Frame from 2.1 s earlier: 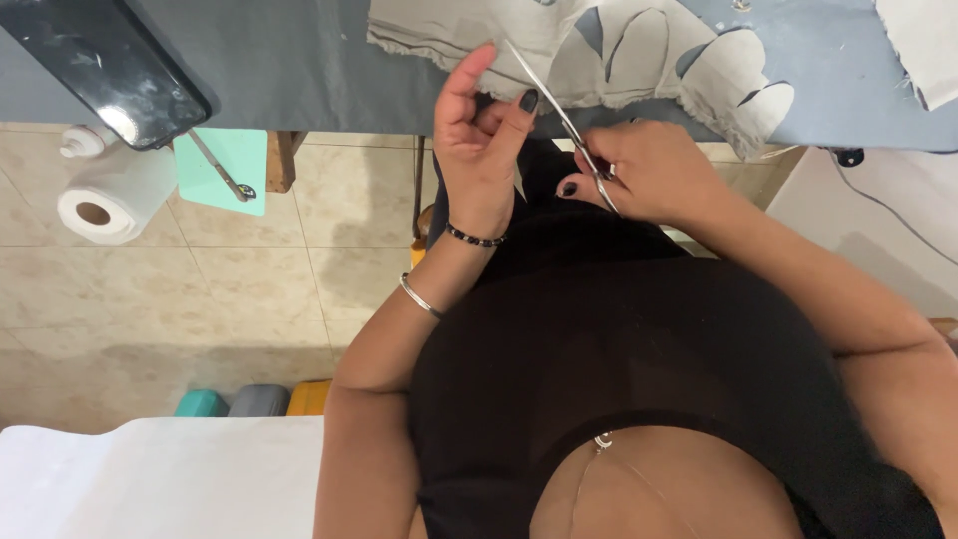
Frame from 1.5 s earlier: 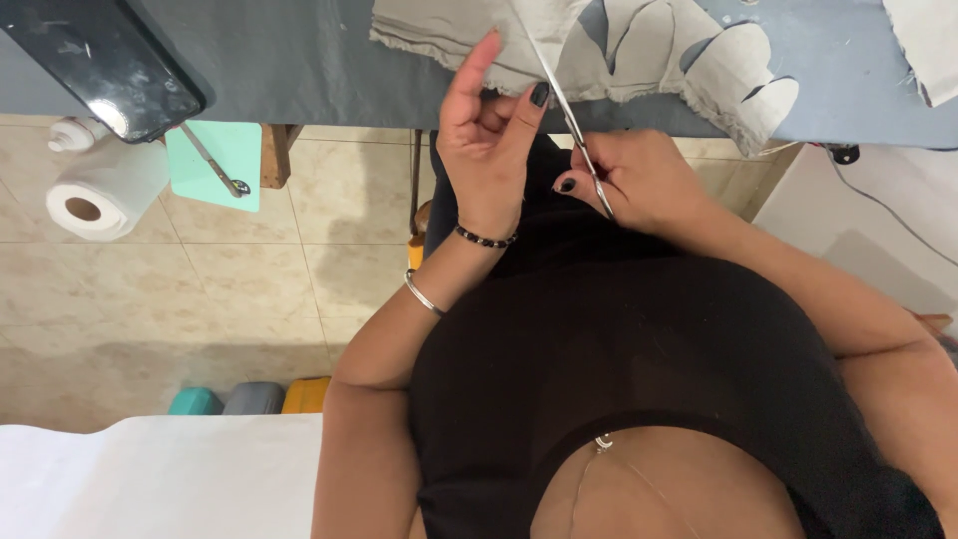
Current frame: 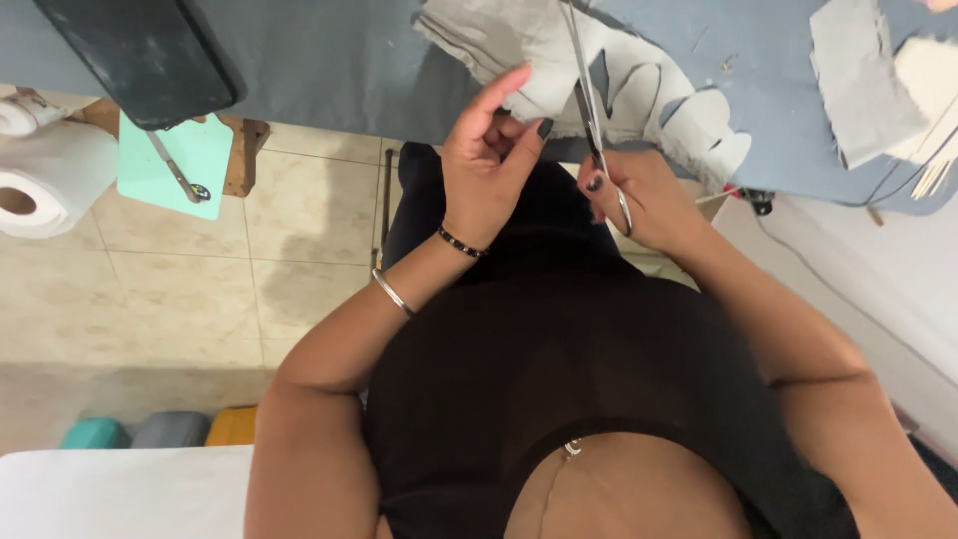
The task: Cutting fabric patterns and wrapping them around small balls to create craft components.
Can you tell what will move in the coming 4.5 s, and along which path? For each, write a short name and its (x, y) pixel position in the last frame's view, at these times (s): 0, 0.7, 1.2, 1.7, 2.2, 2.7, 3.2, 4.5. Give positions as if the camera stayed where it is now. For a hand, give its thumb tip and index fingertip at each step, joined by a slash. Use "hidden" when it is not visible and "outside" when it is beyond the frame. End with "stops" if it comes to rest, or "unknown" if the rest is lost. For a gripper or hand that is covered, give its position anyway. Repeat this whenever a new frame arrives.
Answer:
silver metal scissors: (593, 123) (639, 119) (634, 104) (646, 102) (664, 104) (666, 115) (680, 113) (680, 108)
gray scalloped fabric strip: (584, 87) (581, 80) (563, 70) (560, 79) (556, 98) (563, 108) (560, 131) (568, 135)
left hand: (544, 127)/(526, 73) (553, 122)/(541, 86) (547, 120)/(548, 65) (534, 131)/(525, 50) (513, 151)/(532, 65) (515, 161)/(541, 71) (539, 166)/(553, 99) (520, 164)/(566, 98)
right hand: (590, 170)/(591, 205) (645, 170)/(652, 193) (629, 155)/(659, 173) (643, 149)/(673, 167) (685, 163)/(696, 162) (697, 177)/(706, 161) (710, 171)/(728, 148) (727, 168)/(744, 128)

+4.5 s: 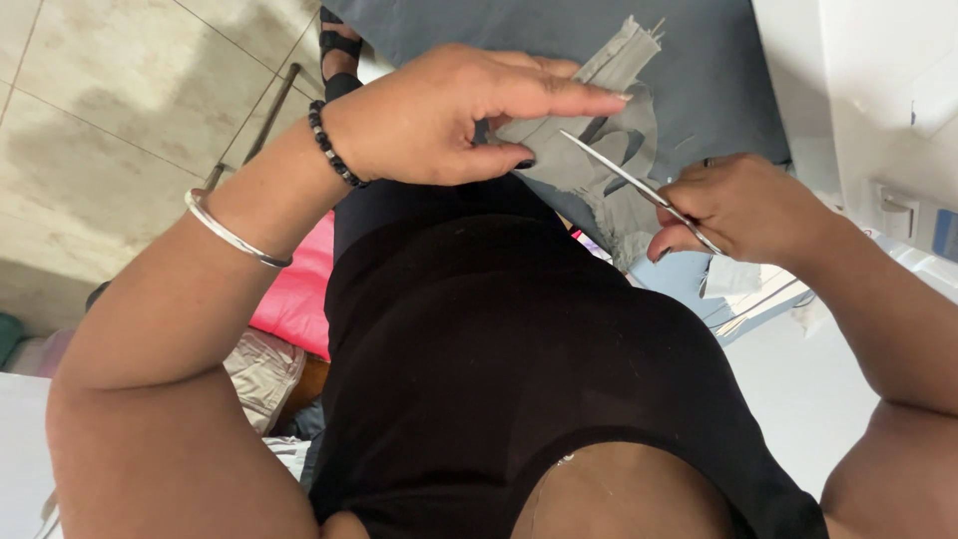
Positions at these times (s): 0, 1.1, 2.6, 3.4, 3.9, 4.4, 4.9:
silver metal scissors: (641, 186) (638, 180) (568, 76) (539, 186) (512, 205) (494, 166) (489, 156)
gray scalloped fabric strip: (591, 153) (603, 163) (652, 185) (616, 181) stops
left hand: (514, 155)/(619, 111) (519, 154)/(639, 125) (513, 57)/outside (478, 86)/(521, 14) (497, 98)/(527, 16) (502, 126)/(543, 45) (501, 120)/(542, 26)
right hand: (657, 259)/(679, 230) (645, 251)/(678, 212) (535, 125)/(584, 159) (518, 251)/(509, 245) (494, 258)/(504, 261) (467, 228)/(507, 228) (454, 217)/(500, 223)

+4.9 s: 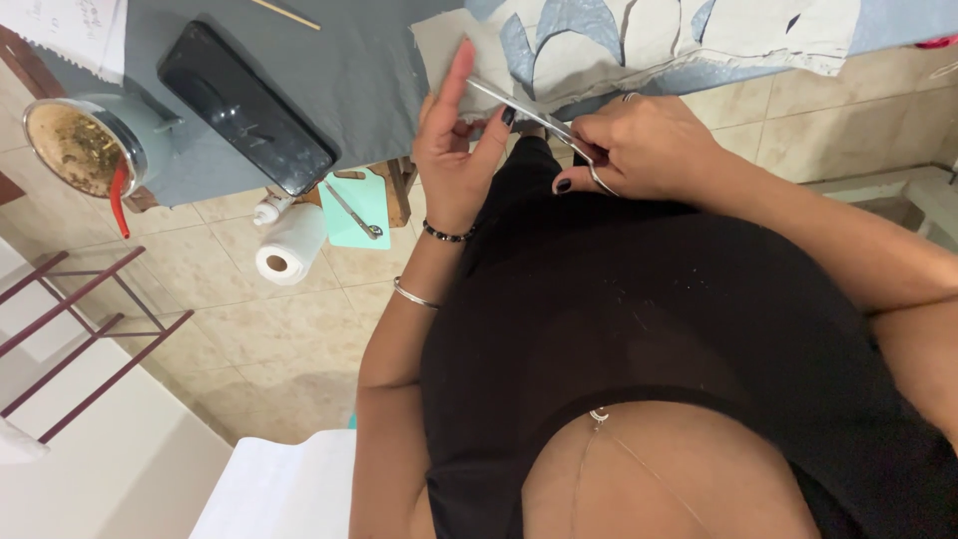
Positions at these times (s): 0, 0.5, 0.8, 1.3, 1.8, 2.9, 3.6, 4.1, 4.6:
silver metal scissors: (549, 126) (547, 119) (553, 121) (545, 117) (513, 115) (491, 126) (494, 102) (523, 81) hidden
gray scalloped fabric strip: (636, 48) (637, 46) (633, 43) (630, 44) (595, 59) (536, 92) (509, 94) (507, 104) (537, 98)
left hand: (506, 113)/(465, 54) (506, 109)/(454, 46) (503, 107)/(450, 46) (502, 114)/(455, 44) (489, 139)/(439, 39) (469, 92)/(479, 100) (477, 97)/(460, 127) (472, 107)/(468, 120) (425, 158)/(412, 139)
right hand: (559, 184)/(607, 155) (559, 177)/(594, 162) (559, 174)/(579, 181) (565, 171)/(583, 186) (556, 163)/(585, 178) (539, 157)/(592, 160) (548, 135)/(603, 137) (577, 106)/(618, 109) (532, 92)/(522, 44)

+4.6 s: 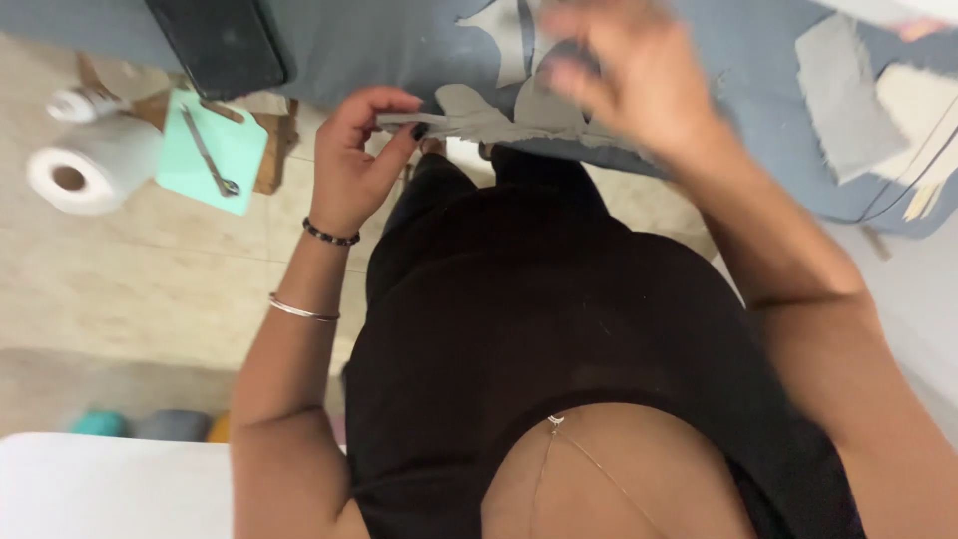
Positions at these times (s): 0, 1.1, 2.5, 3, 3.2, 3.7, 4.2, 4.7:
gray scalloped fabric strip: (546, 120) (628, 91) (559, 94) (585, 78) (591, 72) (567, 12) (580, 26) (602, 39)
left hand: (414, 126)/(410, 101) (378, 55)/(371, 8) (319, 75)/(340, 40) (351, 1)/outside outside (397, 98)/(402, 67) (645, 111)/(649, 104) (652, 112)/(661, 102)
right hand: (544, 112)/(550, 67) (796, 164)/(808, 168) (715, 170)/(696, 157) unknown

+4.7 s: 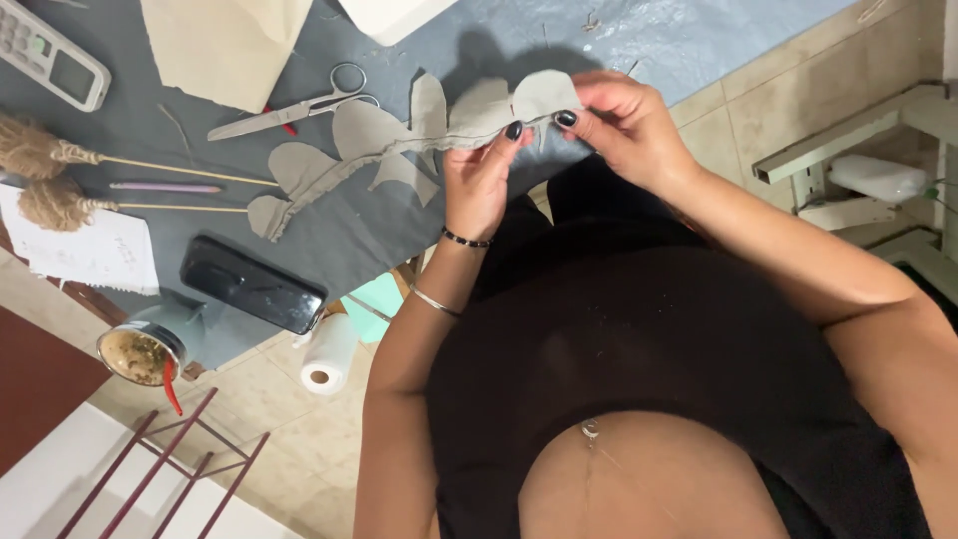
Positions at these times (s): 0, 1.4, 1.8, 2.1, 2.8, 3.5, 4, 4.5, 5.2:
silver metal scissors: (296, 111) (296, 111) (296, 111) (296, 111) (296, 111) hidden hidden hidden (664, 3)
gray scalloped fabric strip: (422, 135) (427, 135) (423, 135) (409, 148) (382, 191) (527, 104) (538, 96) (580, 108) (602, 96)
left hand: (514, 130)/(518, 113) (491, 139)/(473, 147) (487, 128)/(484, 139) (533, 157)/(518, 146) (497, 171)/(496, 145) (589, 115)/(578, 112) (603, 118)/(572, 100) (600, 133)/(565, 118) (607, 129)/(575, 138)
right hand: (563, 116)/(557, 131) (592, 94)/(611, 70) (584, 115)/(576, 91) (571, 135)/(556, 97) (560, 152)/(531, 140) unknown

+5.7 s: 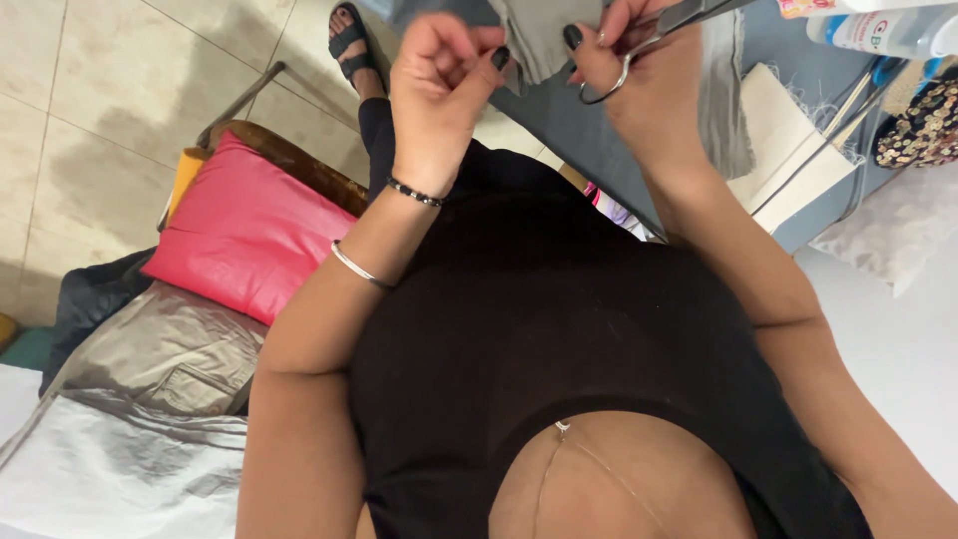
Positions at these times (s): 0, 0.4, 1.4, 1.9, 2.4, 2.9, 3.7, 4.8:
silver metal scissors: (674, 18) (678, 26) (643, 43) (606, 167) (578, 144) (573, 134) (561, 124) (577, 146)
gray scalloped fabric strip: (539, 30) (548, 35) (548, 46) (550, 50) (546, 54) (544, 55) (541, 56) (541, 44)
left hand: (501, 57)/(472, 56) (517, 49)/(522, 33) (517, 94)/(515, 33) (525, 99)/(519, 34) (521, 110)/(526, 39) (528, 108)/(507, 19) (538, 118)/(515, 25) (514, 38)/(521, 3)
right hand: (575, 31)/(610, 44) (569, 44)/(605, 49) (592, 22)/(623, 49) (620, 218)/(638, 233) (589, 189)/(591, 203) (593, 189)/(592, 209) (577, 181)/(583, 203) (560, 197)/(617, 189)

